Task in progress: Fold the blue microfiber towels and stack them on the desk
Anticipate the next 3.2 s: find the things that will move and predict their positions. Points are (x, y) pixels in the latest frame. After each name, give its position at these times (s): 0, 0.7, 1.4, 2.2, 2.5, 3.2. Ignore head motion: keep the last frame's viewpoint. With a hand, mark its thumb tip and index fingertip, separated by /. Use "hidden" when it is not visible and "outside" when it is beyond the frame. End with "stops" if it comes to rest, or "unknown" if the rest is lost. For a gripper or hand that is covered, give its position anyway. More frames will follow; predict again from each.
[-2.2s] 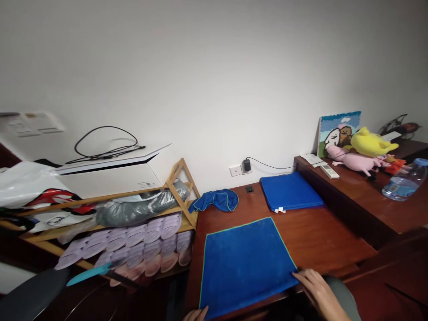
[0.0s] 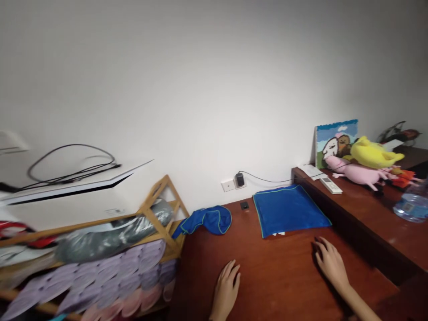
blue microfiber towel with green trim: (206, 220) (200, 226) (193, 295) outside outside outside
left hand: (236, 274)/(239, 266) (191, 298)/(198, 285) (237, 309)/(241, 301) outside unknown
right hand: (317, 250)/(313, 244) (218, 238)/(218, 234) (249, 300)/(243, 304) outside (274, 320)/outside outside

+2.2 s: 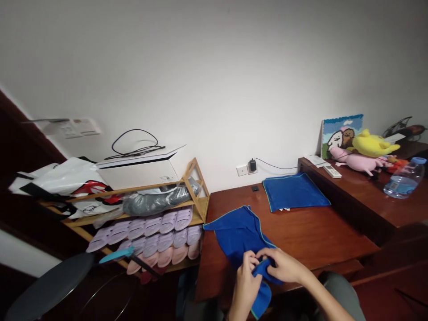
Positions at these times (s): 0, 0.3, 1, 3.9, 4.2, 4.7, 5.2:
blue microfiber towel with green trim: (244, 243) (245, 241) (243, 236) (261, 247) stops
right hand: (273, 270)/(256, 263) (280, 245)/(277, 247) (273, 266)/(265, 263) (332, 264)/(327, 261) (299, 247)/(295, 235) (280, 234)/(277, 225) (296, 224)/(294, 216)

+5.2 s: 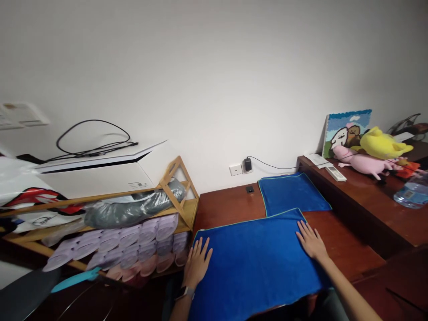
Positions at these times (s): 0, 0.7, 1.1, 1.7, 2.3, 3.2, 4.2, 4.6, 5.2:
left hand: (210, 250)/(207, 238) (214, 239)/(213, 229) (219, 240)/(218, 229) (217, 239)/(216, 228) (225, 239)/(224, 229) (210, 271)/(207, 256) (220, 282)/(215, 264) (232, 244)/(231, 231) (217, 238)/(212, 228)
right hand: (295, 234)/(293, 224) (291, 226)/(290, 216) (278, 229)/(276, 219) (295, 224)/(297, 215) (271, 230)/(269, 220) (282, 243)/(281, 231) (298, 263)/(296, 244) (260, 236)/(259, 224) (291, 225)/(292, 215)

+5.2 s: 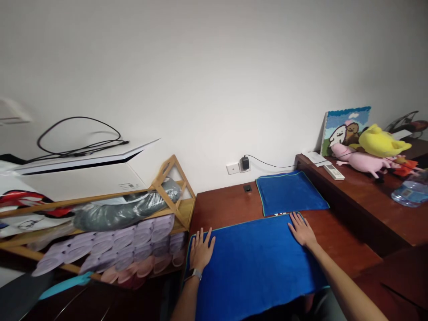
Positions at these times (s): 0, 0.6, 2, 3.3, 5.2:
left hand: (213, 238)/(209, 228) (221, 239)/(219, 228) (210, 243)/(208, 232) (209, 243)/(208, 232) (336, 293)/(345, 286)
right hand: (288, 224)/(290, 213) (266, 232)/(265, 221) (295, 225)/(296, 215) unknown

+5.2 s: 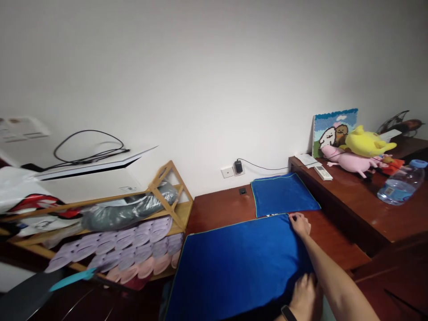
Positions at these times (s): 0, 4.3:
blue microfiber towel with green trim: (241, 267) (219, 292)
left hand: (320, 292)/(329, 285) (158, 239)/(156, 238)
right hand: (290, 215)/(290, 216) (274, 225)/(272, 217)

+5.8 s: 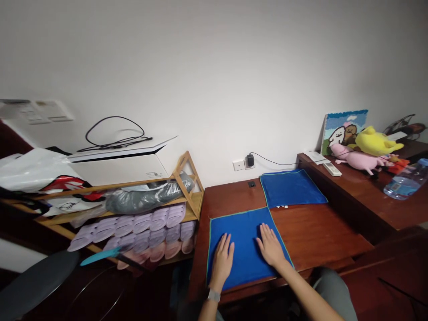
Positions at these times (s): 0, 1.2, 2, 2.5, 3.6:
left hand: (233, 245)/(232, 233) (224, 237)/(220, 227) (223, 225)/(221, 218) (240, 238)/(241, 227) (202, 224)/(211, 215)
right hand: (257, 239)/(260, 226) (265, 226)/(269, 216) (263, 217)/(267, 209) (254, 234)/(253, 223) (263, 213)/(263, 207)

